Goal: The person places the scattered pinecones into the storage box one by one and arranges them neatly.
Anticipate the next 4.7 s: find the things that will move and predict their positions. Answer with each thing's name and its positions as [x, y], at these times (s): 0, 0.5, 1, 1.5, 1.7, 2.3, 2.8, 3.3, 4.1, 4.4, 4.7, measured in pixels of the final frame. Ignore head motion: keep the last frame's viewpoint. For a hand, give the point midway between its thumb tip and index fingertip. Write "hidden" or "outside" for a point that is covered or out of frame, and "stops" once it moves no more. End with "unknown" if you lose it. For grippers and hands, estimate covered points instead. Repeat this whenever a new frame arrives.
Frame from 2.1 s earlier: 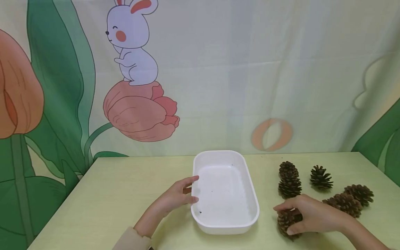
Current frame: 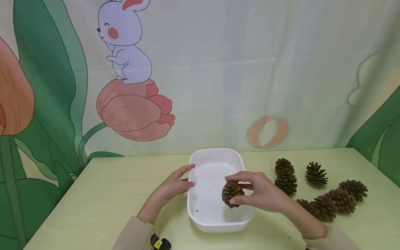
brown pinecone: [233, 194] [215, 204] [205, 210] [203, 211] stops
right hand: [225, 185] [208, 194] [200, 201] [198, 205] [198, 205] [198, 206] [198, 205] [202, 201] [230, 191] [247, 192] [262, 192]

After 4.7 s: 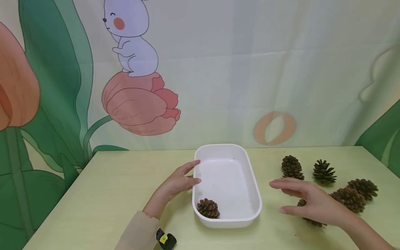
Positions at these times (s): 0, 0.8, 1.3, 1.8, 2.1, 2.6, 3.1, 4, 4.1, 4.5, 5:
dark brown pinecone: [311, 213] [311, 213] [311, 213] [311, 213] [311, 213] [313, 212] [311, 214] [300, 205] [296, 202] [274, 196] [254, 194]
right hand: [269, 190] [295, 198] [298, 205] [298, 208] [297, 208] [300, 208] [299, 210] [289, 202] [285, 199] [267, 192] [248, 187]

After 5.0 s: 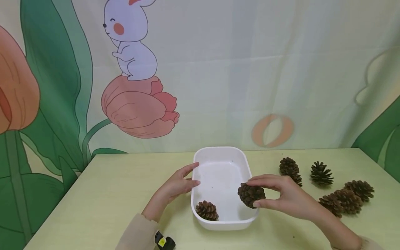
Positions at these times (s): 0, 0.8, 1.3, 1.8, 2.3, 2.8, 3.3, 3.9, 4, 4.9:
dark brown pinecone: [251, 194] [227, 191] [216, 191] [211, 191] [207, 191] stops
right hand: [246, 188] [222, 185] [210, 186] [205, 186] [205, 185] [204, 185] [213, 179] [243, 166] [249, 165] [280, 164]

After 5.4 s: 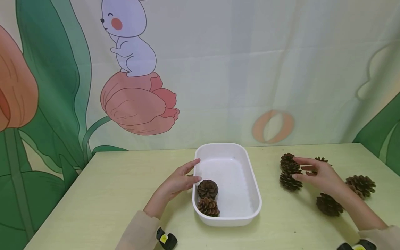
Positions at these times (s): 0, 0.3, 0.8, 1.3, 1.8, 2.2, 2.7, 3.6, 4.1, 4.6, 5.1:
spiky dark pinecone: [291, 180] [291, 180] [291, 180] [290, 180] [291, 183] [289, 183] [282, 179] [264, 167] [251, 161] [236, 164] [228, 168]
right hand: [286, 162] [284, 165] [282, 166] [281, 167] [281, 170] [279, 171] [272, 167] [258, 155] [247, 150] [233, 154] [225, 158]

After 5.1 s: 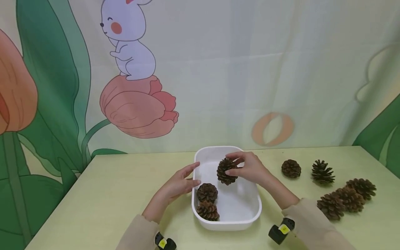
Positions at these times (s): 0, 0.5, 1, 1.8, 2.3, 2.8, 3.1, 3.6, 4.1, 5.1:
spiky dark pinecone: [227, 171] [222, 171] [217, 173] [211, 175] [207, 175] stops
right hand: [224, 161] [219, 162] [214, 164] [214, 167] [209, 169] [211, 165] [220, 161] [234, 156] [251, 152] [276, 153]

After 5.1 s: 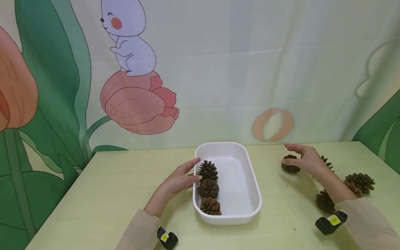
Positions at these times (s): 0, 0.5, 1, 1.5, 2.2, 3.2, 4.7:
round brown pinecone: [290, 164] [290, 164] [290, 164] [290, 164] [276, 158] [253, 151] [225, 158]
right hand: [276, 149] [277, 155] [278, 158] [279, 158] [268, 151] [249, 144] [221, 153]

